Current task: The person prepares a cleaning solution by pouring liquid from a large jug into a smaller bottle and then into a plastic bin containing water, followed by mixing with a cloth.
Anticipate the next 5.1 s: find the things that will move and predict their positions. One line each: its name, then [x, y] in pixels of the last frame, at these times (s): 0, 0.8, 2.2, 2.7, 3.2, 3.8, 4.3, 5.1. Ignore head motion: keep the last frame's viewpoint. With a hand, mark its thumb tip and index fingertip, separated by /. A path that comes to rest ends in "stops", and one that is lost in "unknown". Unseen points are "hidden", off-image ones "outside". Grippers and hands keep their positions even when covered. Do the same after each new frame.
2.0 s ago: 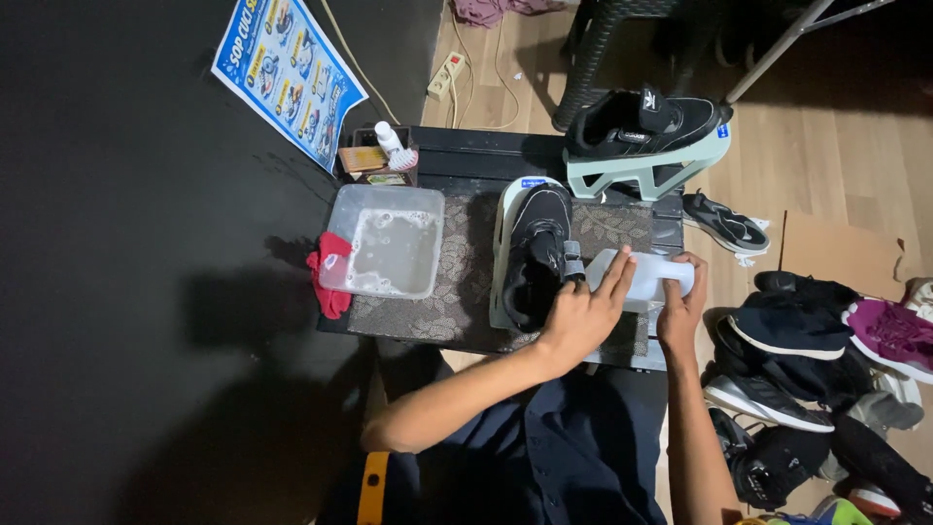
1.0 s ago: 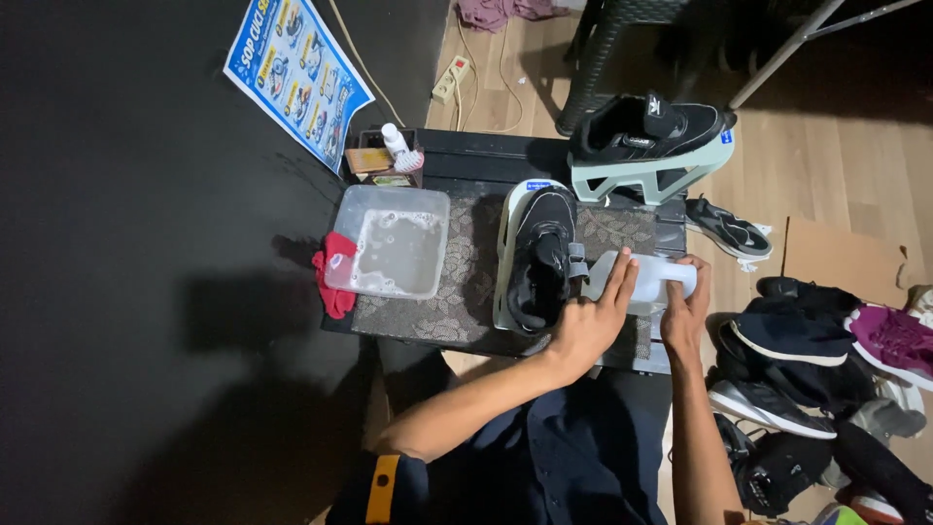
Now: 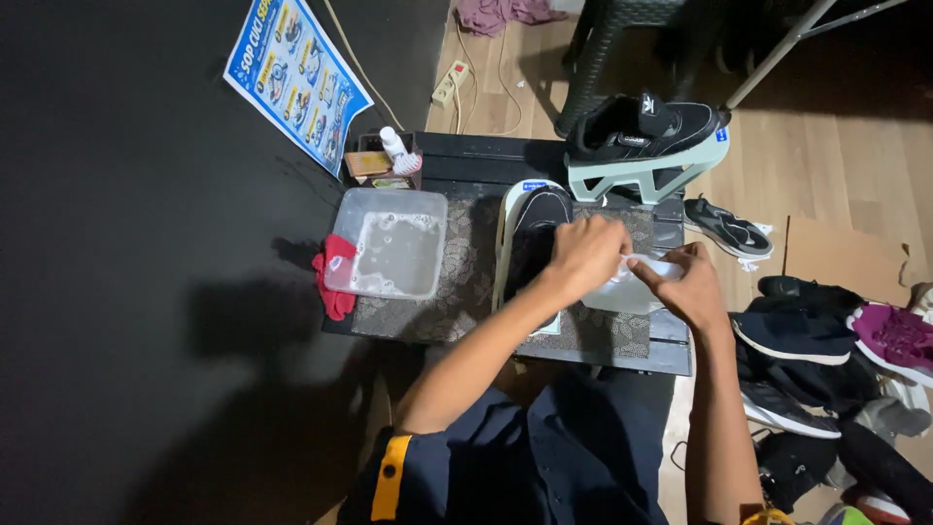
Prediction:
translucent shoe cleaner jug: [630, 284] [629, 282] [640, 280] [641, 280] [637, 284] [635, 286] [627, 285] [650, 285]
left hand: [613, 262]/[619, 262] [618, 251]/[615, 233] [630, 287]/[656, 235] [633, 293]/[659, 234] [611, 288]/[649, 247] [620, 270]/[622, 259] [619, 255]/[635, 258] [656, 288]/[665, 250]
right hand: [629, 269]/[661, 265] [632, 265]/[655, 280] [654, 249]/[653, 270] [654, 250]/[653, 265] [653, 253]/[651, 266] [653, 253]/[652, 271] [656, 253]/[647, 267] [711, 265]/[686, 247]

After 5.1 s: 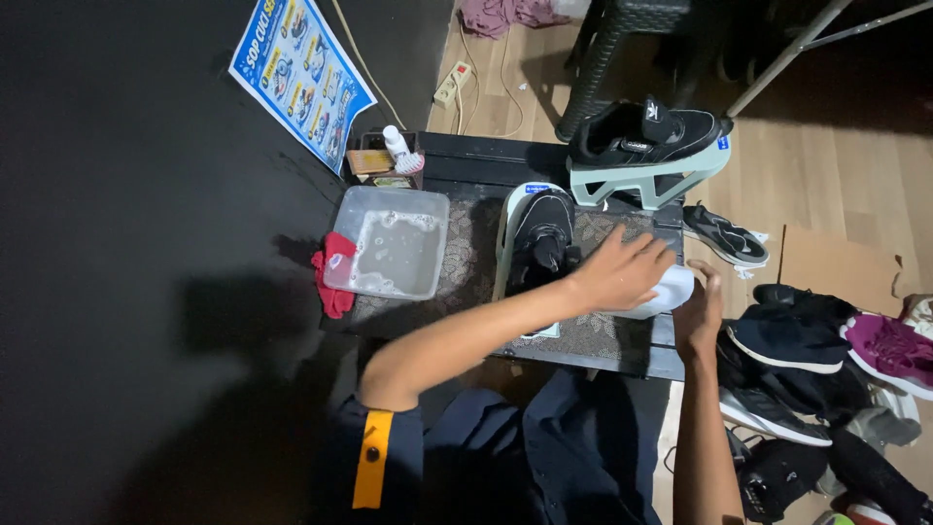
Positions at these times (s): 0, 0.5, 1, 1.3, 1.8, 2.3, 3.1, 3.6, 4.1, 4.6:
translucent shoe cleaner jug: [652, 292] [654, 288] [697, 212] [623, 103] [493, 121] [491, 144] [483, 146] stops
left hand: [658, 295]/[668, 258] [671, 278]/[691, 260] [722, 185]/[744, 156] [635, 63]/[639, 17] [471, 55]/[472, 58] [452, 89]/[458, 85] [455, 102]/[453, 98] [386, 112]/[374, 102] [370, 176]/[362, 153] [355, 143]/[345, 128]
right hand: [713, 274]/[688, 255] [692, 310]/[682, 300] [682, 305]/[677, 296] [676, 307]/[674, 299] [673, 306]/[673, 298] stops

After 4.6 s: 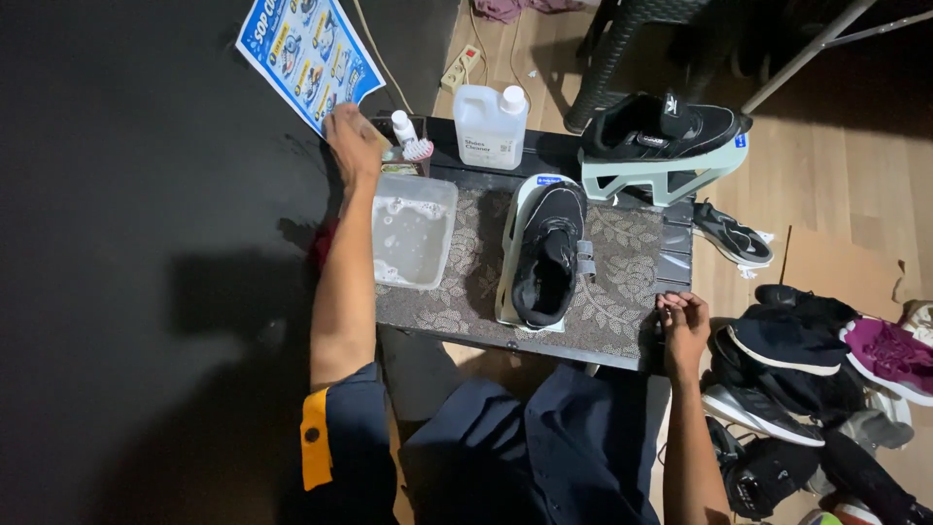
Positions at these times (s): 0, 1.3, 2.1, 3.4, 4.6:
wooden block brush: [370, 134] [478, 215] stops
small white bottle with purple label: [404, 128] [404, 128] [401, 135] [602, 243] [605, 282]
left hand: [362, 125]/[352, 109] [485, 187]/[481, 183] [399, 139]/[398, 129] [552, 219]/[583, 187] [600, 314]/[634, 225]
right hand: [674, 304]/[682, 291] [676, 303]/[683, 291] [676, 302]/[681, 295] [603, 278]/[613, 224] [597, 311]/[610, 251]

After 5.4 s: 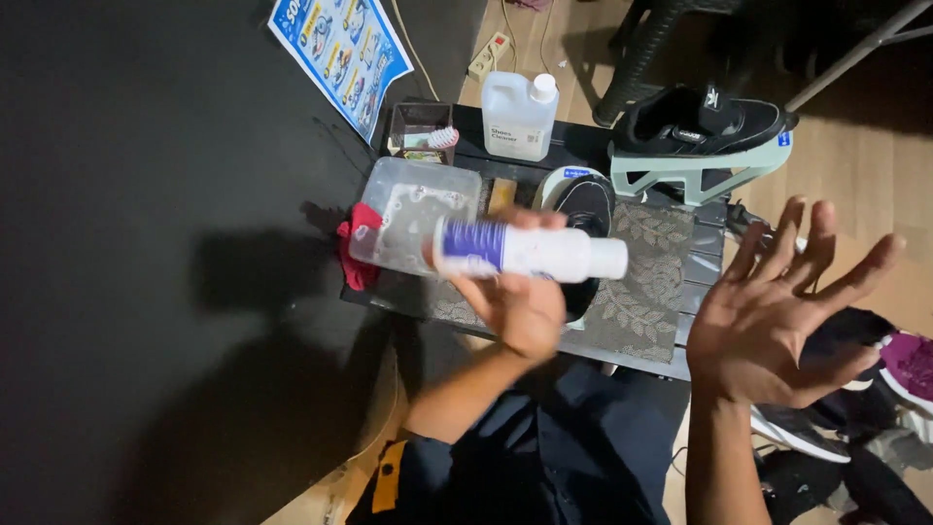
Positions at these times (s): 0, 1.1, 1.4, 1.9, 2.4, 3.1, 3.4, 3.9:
small white bottle with purple label: [528, 252] [681, 290] [675, 275] [684, 269] [608, 264] [384, 170] [381, 166] [378, 163]
left hand: [513, 274]/[435, 230] [617, 306]/[629, 261] [601, 300]/[619, 244] [604, 292]/[615, 233] [603, 279]/[613, 206] [350, 129]/[387, 153] [329, 134]/[385, 152] [324, 128]/[381, 149]
right hand: [870, 347]/[892, 243] [644, 308]/[663, 267] [637, 288]/[721, 237] [732, 234]/[737, 230] [669, 245]/[662, 184] [678, 304]/[653, 303] stops

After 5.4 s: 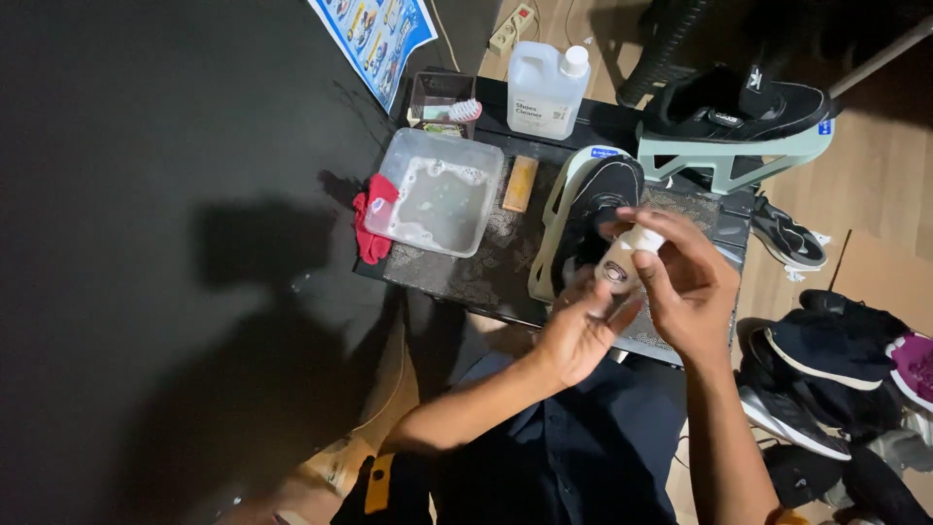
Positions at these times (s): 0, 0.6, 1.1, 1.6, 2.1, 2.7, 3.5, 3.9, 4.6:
small white bottle with purple label: [624, 262] [593, 213] [425, 65] [432, 88] stops
pink and white scrub brush: [465, 111] [465, 111] [465, 111] [465, 111] [465, 111] [468, 103] [458, 156] [431, 181] [435, 189]
left hand: [602, 276]/[604, 270] [595, 244]/[617, 225] [429, 62]/[415, 25] [421, 98]/[433, 66] [439, 93]/[437, 60] [464, 116]/[465, 93] [441, 185]/[451, 150] [416, 191]/[420, 178] [416, 202]/[418, 203]
right hand: [630, 252]/[634, 213] [742, 252]/[755, 168] [678, 295]/[660, 291] [678, 298]/[661, 291] [675, 297]/[660, 290] [676, 297]/[661, 290] [675, 296]/[660, 290] [674, 297]/[661, 289] [684, 332]/[680, 324]

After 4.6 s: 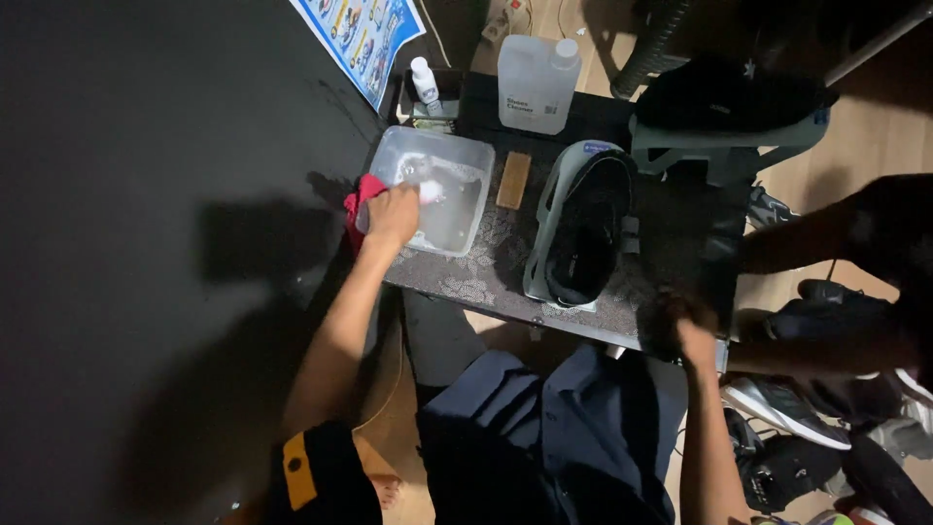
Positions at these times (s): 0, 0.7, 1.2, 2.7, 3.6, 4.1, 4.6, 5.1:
pink and white scrub brush: [429, 191] [445, 217] [451, 216] [445, 188] [404, 195] [395, 211] [453, 199] [417, 167]
left hand: [410, 203]/[413, 203] [427, 220]/[430, 226] [439, 222]/[439, 225] [437, 208]/[439, 213] [419, 211]/[424, 215] [420, 226]/[423, 229] [443, 214]/[441, 210] [425, 190]/[427, 195]
right hand: [684, 330]/[680, 322] [676, 298]/[663, 289] stops

